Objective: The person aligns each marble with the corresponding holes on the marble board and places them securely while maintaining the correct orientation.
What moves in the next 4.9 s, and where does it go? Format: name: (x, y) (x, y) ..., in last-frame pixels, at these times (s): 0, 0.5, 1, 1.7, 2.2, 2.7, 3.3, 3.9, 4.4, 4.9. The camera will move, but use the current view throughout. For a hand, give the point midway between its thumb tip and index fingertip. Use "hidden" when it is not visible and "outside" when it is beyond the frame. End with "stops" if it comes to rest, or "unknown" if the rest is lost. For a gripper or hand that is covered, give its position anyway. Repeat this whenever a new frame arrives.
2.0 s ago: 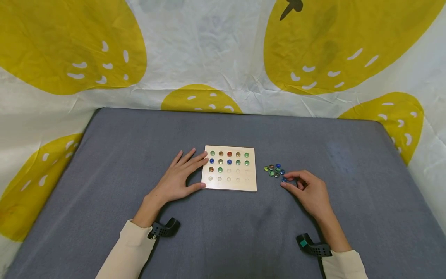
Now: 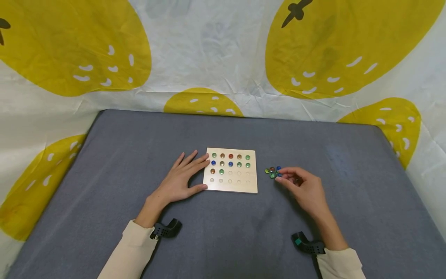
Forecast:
blue glass marble: (279, 175) (269, 172) (257, 170) (242, 171) (235, 172) (232, 172) stops
right hand: (283, 176) (273, 174) (261, 173) (245, 174) (238, 174) (234, 173) stops

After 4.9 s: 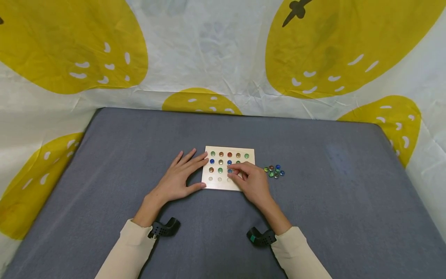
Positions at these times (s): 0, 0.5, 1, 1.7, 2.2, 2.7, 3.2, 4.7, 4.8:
right hand: (232, 172) (233, 172) (233, 172) (233, 173) (238, 174) (263, 174) (284, 174) (282, 180) (282, 180)

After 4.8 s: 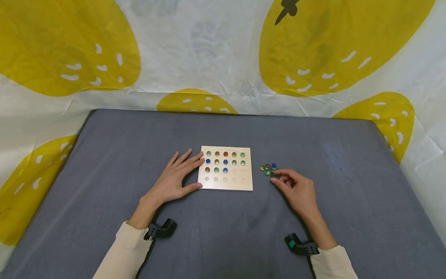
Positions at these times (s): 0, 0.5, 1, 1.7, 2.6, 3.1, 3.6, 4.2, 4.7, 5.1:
pale amber glass marble: (272, 175) (272, 176) (271, 177) (270, 179) (271, 178) (274, 176) (274, 173) (266, 169) (256, 169) (249, 168)
right hand: (278, 177) (278, 178) (277, 179) (276, 181) (277, 181) (279, 178) (279, 175) (271, 171) (261, 170) (253, 170)

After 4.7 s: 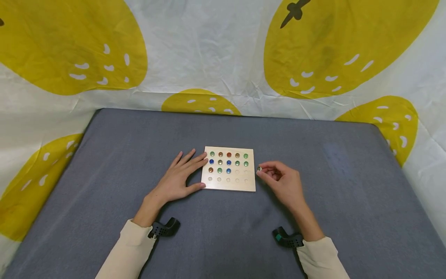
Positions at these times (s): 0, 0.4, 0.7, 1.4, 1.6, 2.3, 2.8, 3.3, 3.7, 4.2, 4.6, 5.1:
pale amber glass marble: (259, 169) (252, 168) (248, 168) (239, 168) (239, 168) stops
right hand: (264, 170) (257, 170) (251, 170) (244, 170) (243, 170) (242, 171) (242, 171) (242, 171) (242, 171) (242, 171) (243, 172) (264, 163)

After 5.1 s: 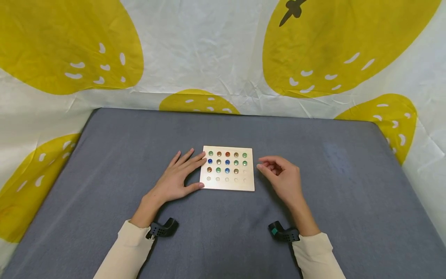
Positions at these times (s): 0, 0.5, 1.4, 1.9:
right hand: (264, 164) (281, 161) (288, 169) (285, 172)

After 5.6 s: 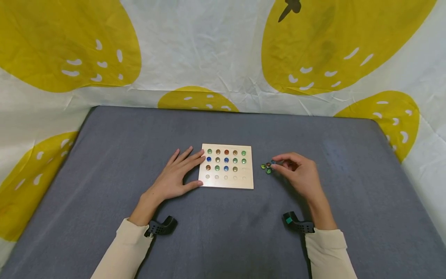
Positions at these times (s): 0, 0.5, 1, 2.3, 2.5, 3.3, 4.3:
light blue glass marble: (273, 162) (266, 162) (257, 163) (244, 168) stops
right hand: (278, 164) (270, 163) (261, 165) (248, 170) stops

